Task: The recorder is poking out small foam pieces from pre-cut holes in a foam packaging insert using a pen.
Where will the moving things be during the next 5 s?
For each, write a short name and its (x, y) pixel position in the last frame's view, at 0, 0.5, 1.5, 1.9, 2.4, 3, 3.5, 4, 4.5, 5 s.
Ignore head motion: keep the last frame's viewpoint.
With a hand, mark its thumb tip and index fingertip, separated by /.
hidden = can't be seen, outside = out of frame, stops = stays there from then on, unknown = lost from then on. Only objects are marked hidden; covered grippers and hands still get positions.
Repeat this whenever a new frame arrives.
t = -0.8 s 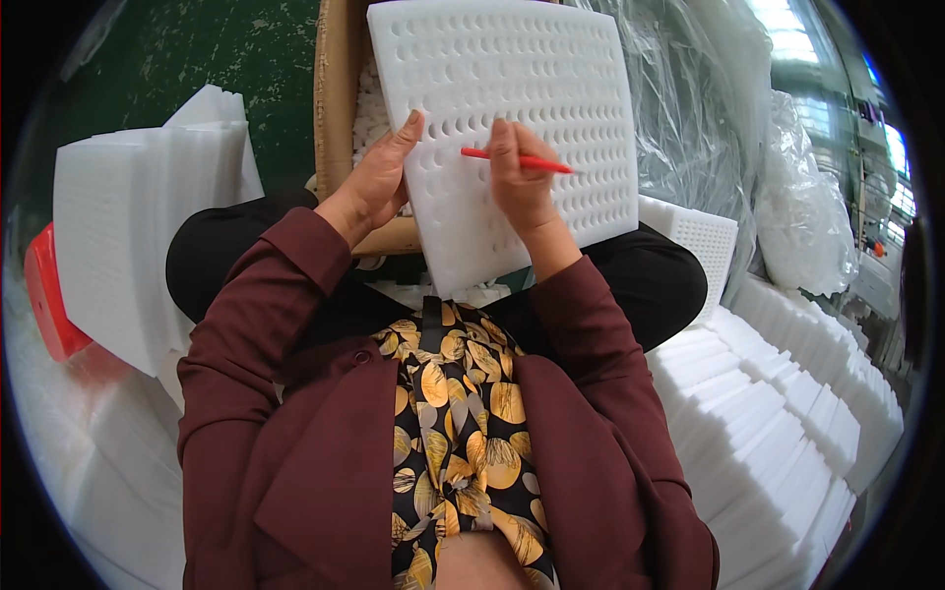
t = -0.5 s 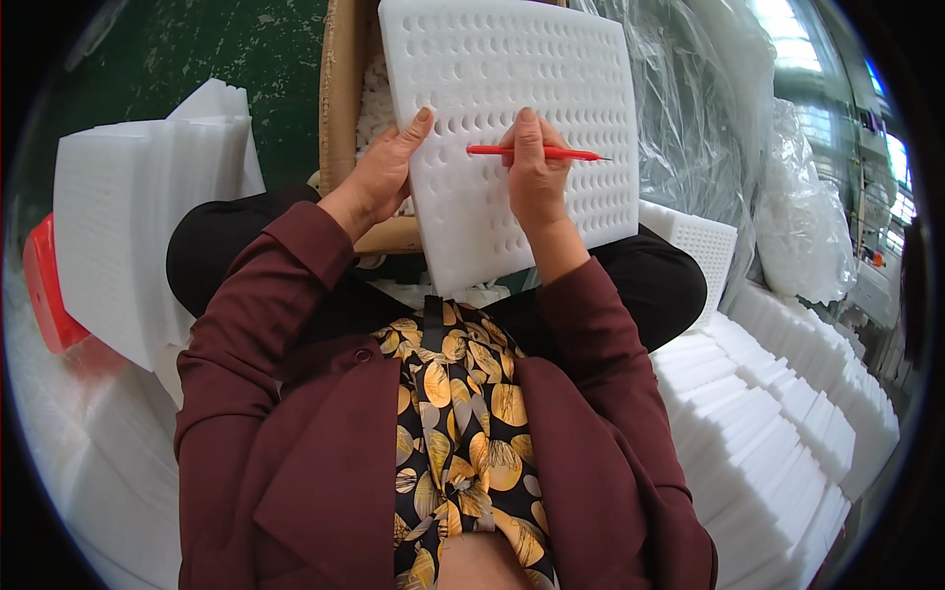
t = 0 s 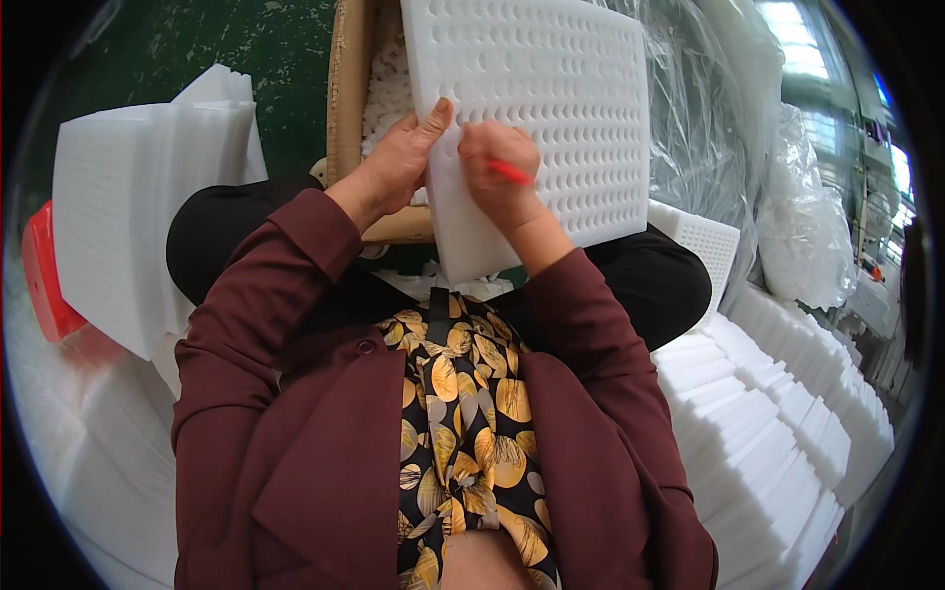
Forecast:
red pen: (503, 170) (483, 152) (516, 182) (490, 186) (536, 167) (514, 190) (533, 190) (483, 196) (557, 182) (527, 192)
left hand: (442, 103)/(462, 127) (436, 102)/(456, 121) (456, 135)/(461, 133) (457, 134)/(459, 136) (448, 126)/(455, 133) (464, 144)/(460, 133) (460, 133)/(457, 131) (464, 130)/(456, 131) (442, 152)/(448, 162) (452, 156)/(454, 163)
right hand: (485, 125)/(485, 150) (462, 123)/(464, 149) (505, 139)/(505, 167) (482, 139)/(482, 163) (505, 137)/(493, 162) (497, 161)/(501, 184) (485, 155)/(485, 180) (467, 158)/(470, 184) (550, 150)/(531, 181) (497, 157)/(504, 183)

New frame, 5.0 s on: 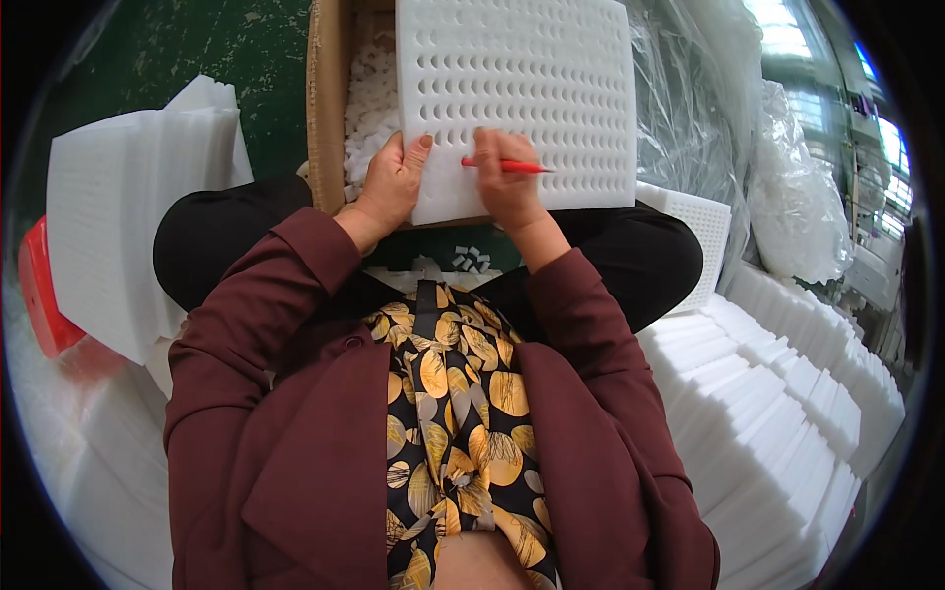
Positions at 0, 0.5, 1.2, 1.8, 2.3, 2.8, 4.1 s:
white perforated foam sheet: (521, 88) (521, 86) (526, 86) (521, 85) (522, 86) (526, 85) (541, 35)
red pen: (506, 165) (503, 164) (457, 165) (565, 170) (500, 187) (514, 183) (549, 200)
left hand: (429, 137)/(433, 146) (433, 136)/(435, 141) (428, 134)/(438, 142) (430, 128)/(439, 132) (435, 136)/(441, 140) (438, 135)/(442, 140) (409, 134)/(433, 131)
right hand: (473, 133)/(483, 159) (473, 131)/(478, 161) (436, 129)/(440, 151) (560, 135)/(541, 167) (468, 153)/(476, 176) (474, 157)/(480, 183) (553, 171)/(533, 154)

